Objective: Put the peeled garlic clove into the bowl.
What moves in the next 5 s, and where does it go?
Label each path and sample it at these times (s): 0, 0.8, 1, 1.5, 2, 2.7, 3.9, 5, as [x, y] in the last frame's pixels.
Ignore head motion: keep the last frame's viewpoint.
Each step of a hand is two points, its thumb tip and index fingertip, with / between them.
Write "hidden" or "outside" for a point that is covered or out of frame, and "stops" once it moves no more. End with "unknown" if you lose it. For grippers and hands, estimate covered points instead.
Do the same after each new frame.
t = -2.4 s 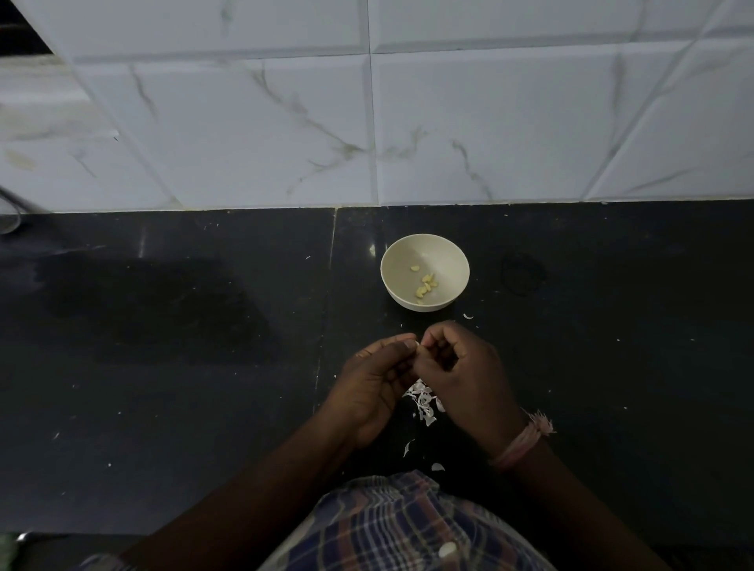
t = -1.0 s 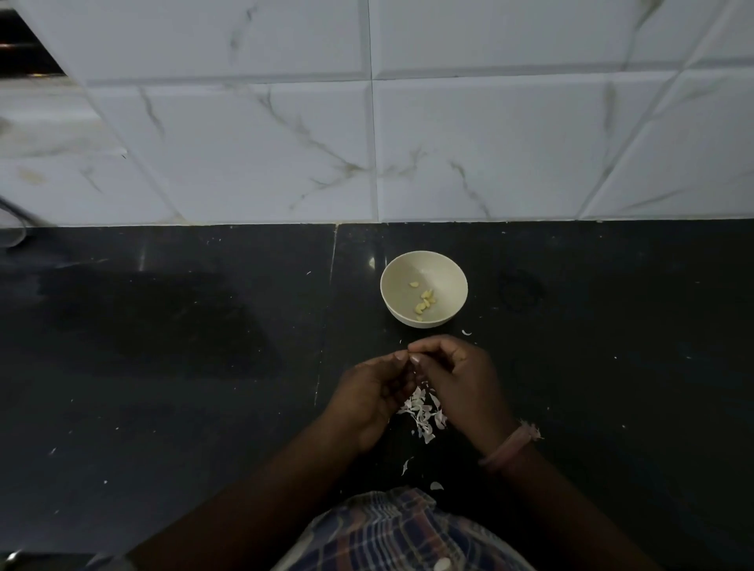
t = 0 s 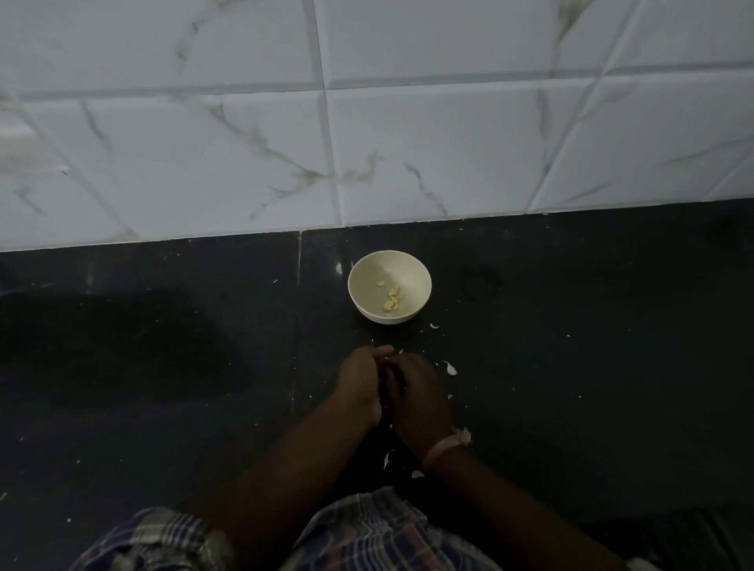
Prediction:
garlic clove: hidden hidden hidden [387, 373] [381, 363] [389, 365] [398, 364] [405, 354]
left hand: [386, 357]/[395, 351] [412, 381]/[417, 370] [414, 384]/[414, 375] [387, 379]/[379, 368] [373, 367]/[365, 360] [386, 370]/[390, 362] [395, 367]/[401, 359] [398, 360]/[405, 350]
right hand: [389, 372]/[379, 369] [439, 372]/[430, 373] [423, 376]/[415, 376] [392, 378]/[388, 371] [387, 368]/[385, 358] [394, 375]/[391, 367] [397, 366]/[397, 373] [408, 357]/[403, 365]

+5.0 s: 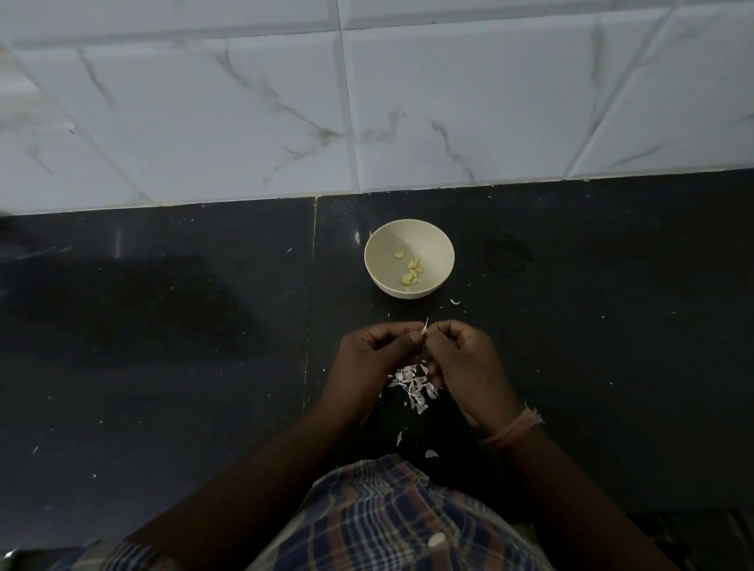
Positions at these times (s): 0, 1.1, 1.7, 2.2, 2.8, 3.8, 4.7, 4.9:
garlic clove: [423, 333] [414, 337] [412, 336] [416, 340] [415, 337] [402, 334] [420, 339] [420, 338]

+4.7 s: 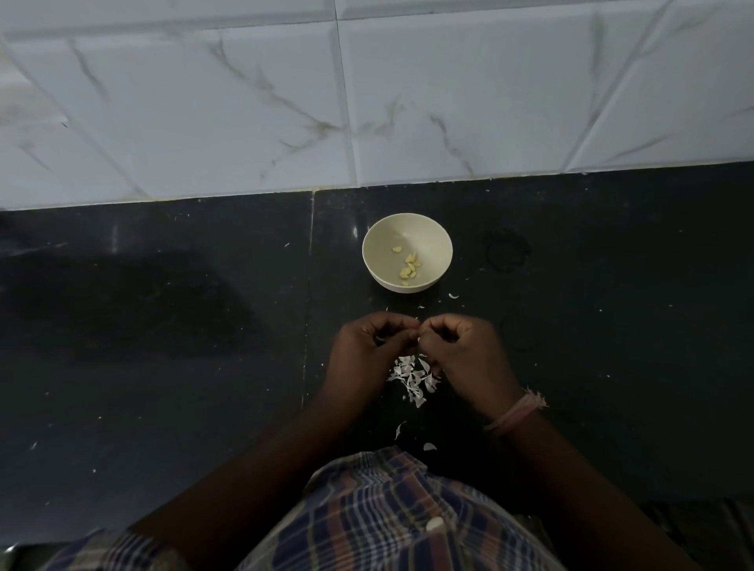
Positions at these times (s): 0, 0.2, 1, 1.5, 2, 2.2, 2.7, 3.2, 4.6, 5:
garlic clove: [418, 333] [418, 332] [417, 325] [407, 325] [405, 321] [406, 320] [408, 325] [401, 320] [407, 317] [407, 319]
left hand: [413, 335]/[417, 326] [414, 335]/[420, 327] [413, 331]/[415, 320] [403, 331]/[409, 318] [401, 328]/[409, 312] [404, 328]/[411, 312] [402, 325]/[411, 321] [398, 323]/[403, 317] [404, 321]/[413, 319] [401, 318]/[411, 322]
right hand: [421, 332]/[415, 337] [421, 332]/[416, 339] [421, 328]/[417, 331] [438, 324]/[429, 330] [428, 327]/[423, 313] [415, 329]/[410, 318] [422, 329]/[415, 325] [430, 334]/[423, 316] [417, 326]/[413, 318] [413, 326]/[412, 319]

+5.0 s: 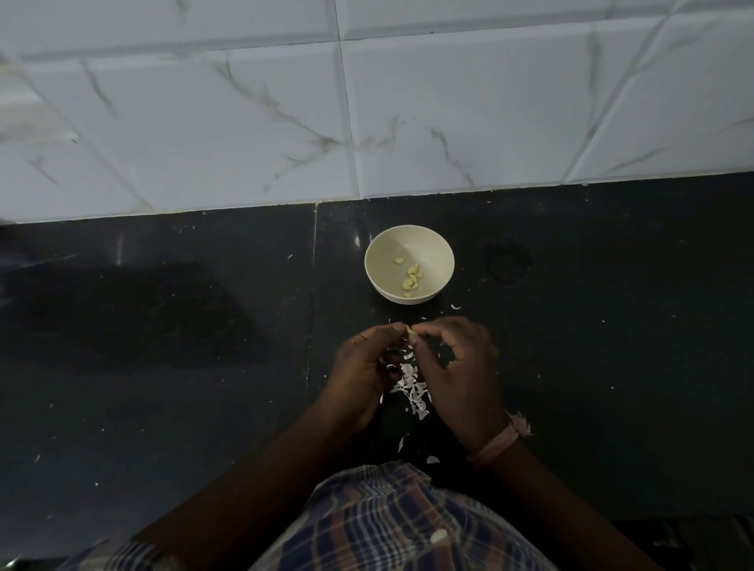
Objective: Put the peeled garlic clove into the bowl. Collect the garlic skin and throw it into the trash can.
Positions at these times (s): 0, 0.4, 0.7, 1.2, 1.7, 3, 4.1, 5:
garlic clove: [409, 331] [407, 337] [408, 339] [418, 324] [423, 298] hidden hidden hidden
pile of garlic skins: [410, 385] [410, 385] [410, 385] [410, 385] [410, 385] [410, 385] [410, 385] [399, 417]
left hand: [403, 330]/[413, 334] [398, 337]/[410, 338] [401, 336]/[410, 342] [389, 333]/[400, 343] [405, 343]/[407, 340] [381, 354]/[381, 324] [369, 338]/[345, 312] [410, 378]/[404, 339]
right hand: [416, 338]/[414, 332] [419, 338]/[414, 336] [414, 342]/[412, 339] [417, 328]/[410, 328] [425, 296]/[425, 295] [455, 333]/[472, 306] [460, 377]/[463, 341] [377, 423]/[417, 365]

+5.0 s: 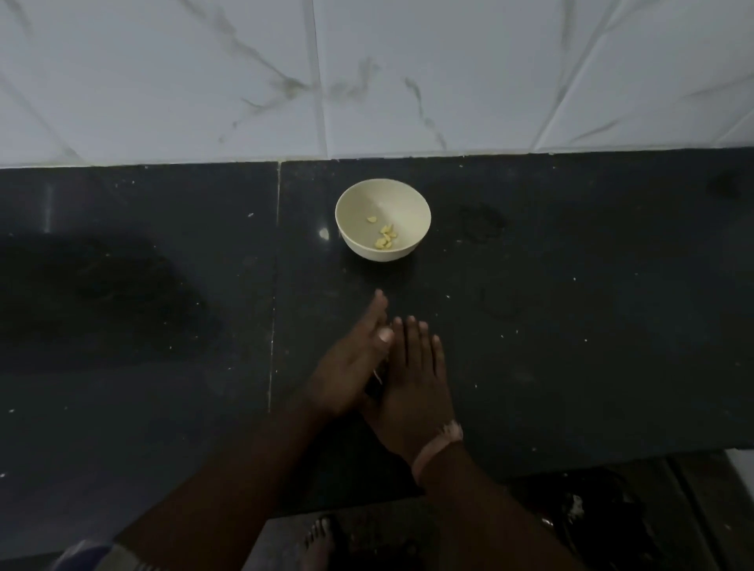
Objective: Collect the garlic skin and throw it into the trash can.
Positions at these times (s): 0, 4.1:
pile of garlic skins: [377, 374] [576, 510]
left hand: [391, 327]/[381, 292] [631, 505]/[621, 503]
right hand: [353, 382]/[395, 322] [669, 556]/[656, 554]

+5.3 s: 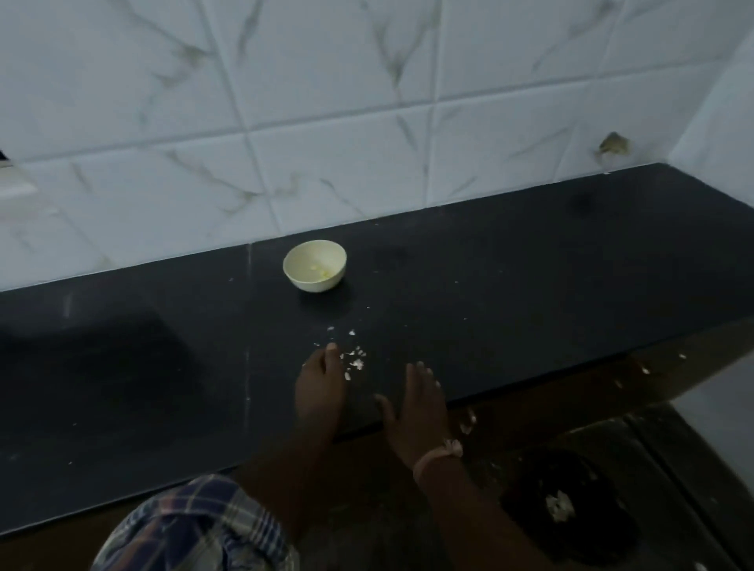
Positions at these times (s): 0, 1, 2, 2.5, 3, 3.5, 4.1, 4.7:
small garlic skin scraps: [353, 359] hidden hidden [333, 354] [337, 359] [341, 364] hidden hidden
left hand: [329, 345]/[343, 354] [298, 317]/[303, 305] [332, 318]/[333, 304] [320, 318]/[325, 308] [289, 323]/[302, 314] [287, 334]/[303, 327] [296, 342]/[309, 333] [299, 347]/[311, 338]
right hand: [379, 391]/[413, 367] [312, 355]/[309, 343] [326, 340]/[344, 315] [333, 362]/[388, 346] [307, 358]/[313, 336] [344, 366]/[360, 351] [308, 384]/[312, 372] [337, 375]/[339, 371]

